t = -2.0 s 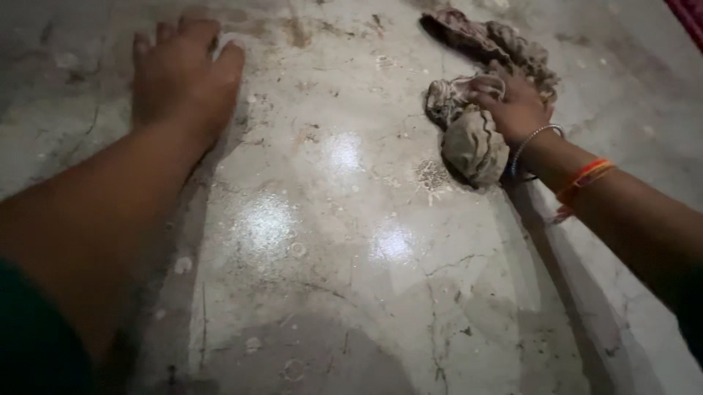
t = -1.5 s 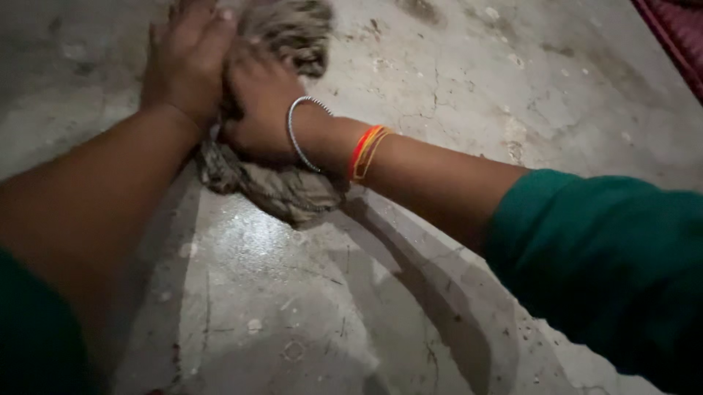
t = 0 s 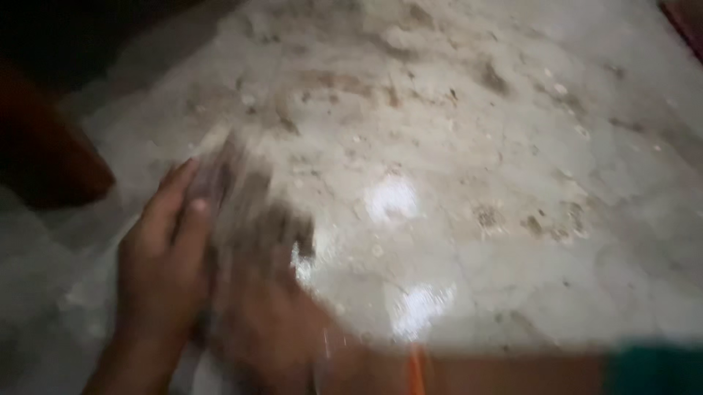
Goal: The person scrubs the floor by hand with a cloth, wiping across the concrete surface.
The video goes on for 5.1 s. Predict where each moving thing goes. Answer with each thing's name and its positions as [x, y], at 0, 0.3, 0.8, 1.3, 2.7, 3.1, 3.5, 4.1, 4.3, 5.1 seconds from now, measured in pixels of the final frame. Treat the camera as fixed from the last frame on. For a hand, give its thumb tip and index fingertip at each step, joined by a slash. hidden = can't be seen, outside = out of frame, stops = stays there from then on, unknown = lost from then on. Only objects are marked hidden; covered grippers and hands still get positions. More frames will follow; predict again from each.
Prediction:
gray-brown cleaning cloth: [250, 247] [237, 302] [488, 284] [482, 299] [376, 197] [459, 168] [453, 156] [356, 143] [419, 131] [332, 91]
left hand: [203, 203]/[196, 167] [219, 275]/[192, 217] [395, 256]/[367, 200] [393, 263]/[376, 213] [352, 173]/[323, 135] [351, 177]/[328, 142] [364, 173]/[331, 137] [299, 106]/[274, 70] [299, 116]/[281, 79] [305, 93]/[276, 51]
right hand: [231, 342]/[199, 284] outside/[242, 356] [508, 301]/[513, 263] [474, 258]/[466, 232] [335, 203]/[325, 143] [451, 171]/[450, 136] [432, 161]/[450, 113] [316, 141]/[310, 102] [405, 122]/[400, 85] [286, 133]/[280, 81]

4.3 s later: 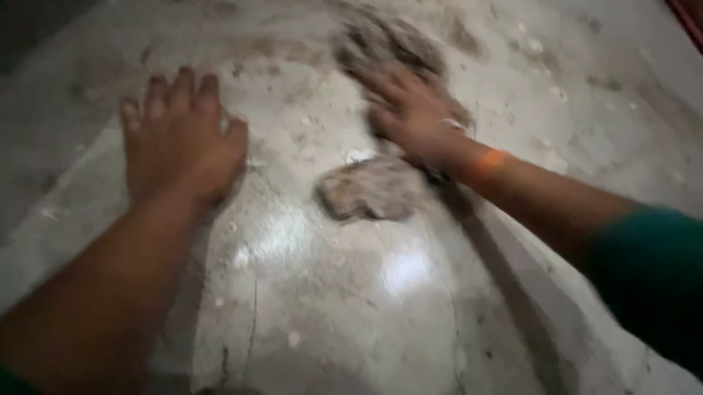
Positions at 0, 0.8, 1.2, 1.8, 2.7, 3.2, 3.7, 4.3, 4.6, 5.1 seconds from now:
gray-brown cleaning cloth: [390, 121] [272, 84] [352, 123] [317, 96] [457, 136] [264, 108] [535, 320] [363, 254] [341, 238] outside
left hand: [234, 118]/[203, 69] [231, 92]/[182, 33] [244, 86]/[180, 25] [227, 90]/[180, 51] [265, 142]/[210, 83] [209, 96]/[186, 70] [291, 191]/[286, 130] [289, 206]/[314, 150] [288, 194]/[289, 132] [302, 206]/[305, 153]
right hand: [372, 112]/[361, 65] [216, 147]/[198, 75] [328, 141]/[330, 81] [287, 97]/[280, 39] [416, 145]/[461, 83] [208, 202]/[211, 105] [501, 328]/[542, 274] [256, 323]/[294, 234] [303, 245]/[306, 184] outside/[671, 385]

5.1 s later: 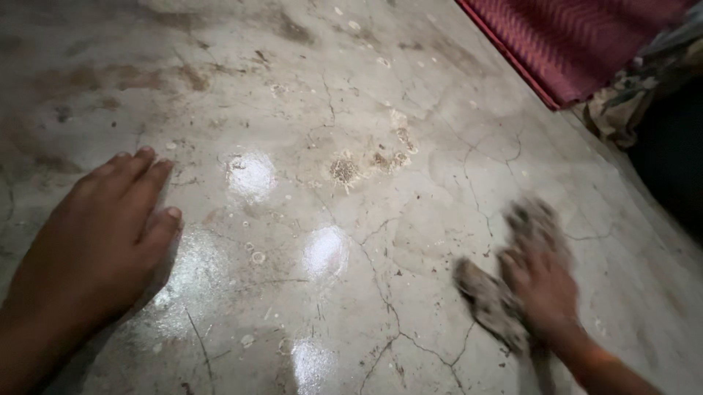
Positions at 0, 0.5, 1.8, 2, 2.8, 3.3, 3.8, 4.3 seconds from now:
gray-brown cleaning cloth: [518, 274] [336, 250] [328, 174] [204, 135] [333, 186] [227, 225] [472, 273] [264, 217]
left hand: [170, 216]/[155, 165] [146, 192]/[141, 159] [178, 104]/[178, 86] [179, 102]/[179, 84] [171, 139]/[173, 108] [162, 193]/[159, 167] [316, 248]/[312, 193] [195, 177]/[179, 146]
right hand: [503, 272]/[511, 248] [303, 262]/[325, 215] [296, 165]/[332, 135] [182, 143]/[180, 90] [296, 193]/[337, 154] [217, 253]/[209, 189] [437, 259]/[470, 224] [230, 228]/[227, 166]

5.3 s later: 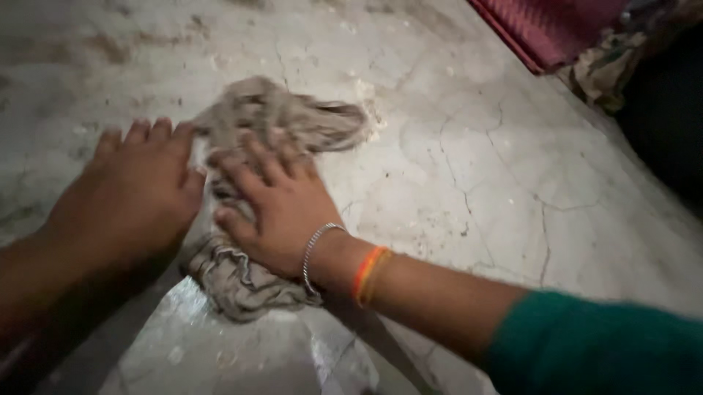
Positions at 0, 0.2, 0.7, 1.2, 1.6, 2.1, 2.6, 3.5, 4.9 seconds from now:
gray-brown cleaning cloth: [264, 192] [250, 186] [431, 134] [418, 173] [258, 328] [429, 268] [155, 392] [407, 347] outside
left hand: [199, 174]/[186, 134] [202, 172]/[178, 145] [290, 176]/[262, 132] [276, 230]/[252, 180] outside/[92, 370] outside outside outside outside
right hand: [234, 212]/[239, 147] [224, 208]/[207, 148] [417, 144]/[413, 104] [386, 190]/[400, 134] outside/[224, 366] [415, 314]/[405, 248] outside outside/[370, 304] outside/[61, 393]

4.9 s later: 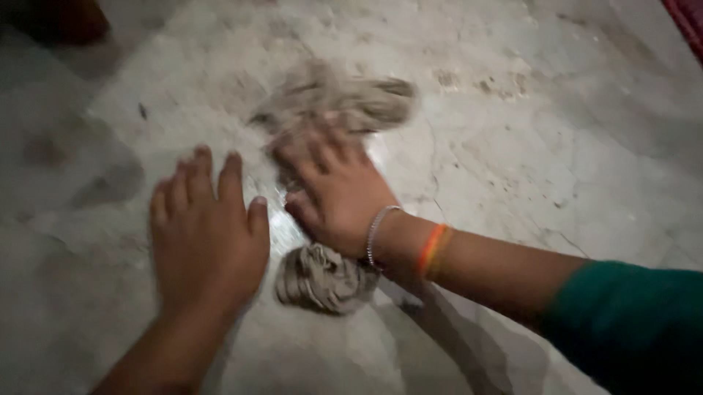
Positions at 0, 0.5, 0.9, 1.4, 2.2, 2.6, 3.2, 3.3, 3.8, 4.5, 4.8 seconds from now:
gray-brown cleaning cloth: [324, 176] [410, 86] [376, 77] [367, 94] [347, 133] [418, 129] [333, 98] [308, 90] [309, 77] [300, 47] [311, 26]
left hand: [261, 196]/[228, 154] [271, 90]/[244, 42] [276, 99]/[249, 49] [282, 96]/[256, 47] [272, 93]/[243, 44] [280, 95]/[252, 46] [277, 98]/[251, 50] [268, 93]/[246, 53] [263, 57]/[246, 32] [249, 62]/[233, 10] [246, 63]/[219, 12]
right hand: [302, 196]/[293, 139] [395, 87]/[395, 53] [338, 51]/[346, 32] unknown

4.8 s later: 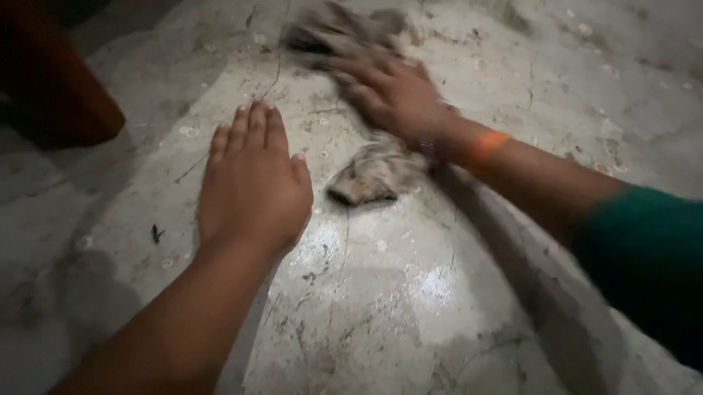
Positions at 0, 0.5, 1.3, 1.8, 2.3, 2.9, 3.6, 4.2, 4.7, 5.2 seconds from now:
gray-brown cleaning cloth: [362, 99] [501, 126] [534, 149] [369, 255] [628, 258] [361, 267] [522, 280] [400, 237] [410, 238] [451, 196]
left hand: [296, 153]/[266, 101] [304, 156]/[276, 104] [291, 147]/[262, 99] [303, 158]/[286, 119] [338, 225]/[313, 175] [321, 222]/[306, 175] [342, 224]/[312, 177] [335, 229]/[312, 180] [333, 243]/[297, 185] [513, 98]/[488, 121]
right hand: [353, 95]/[337, 66] [464, 104]/[471, 85] [525, 152]/[518, 122] [352, 313]/[347, 245] [607, 270]/[608, 231] [340, 312]/[331, 252] [522, 369]/[495, 300] [377, 171]/[365, 111] [413, 173]/[409, 137] [587, 14]/[474, 129]

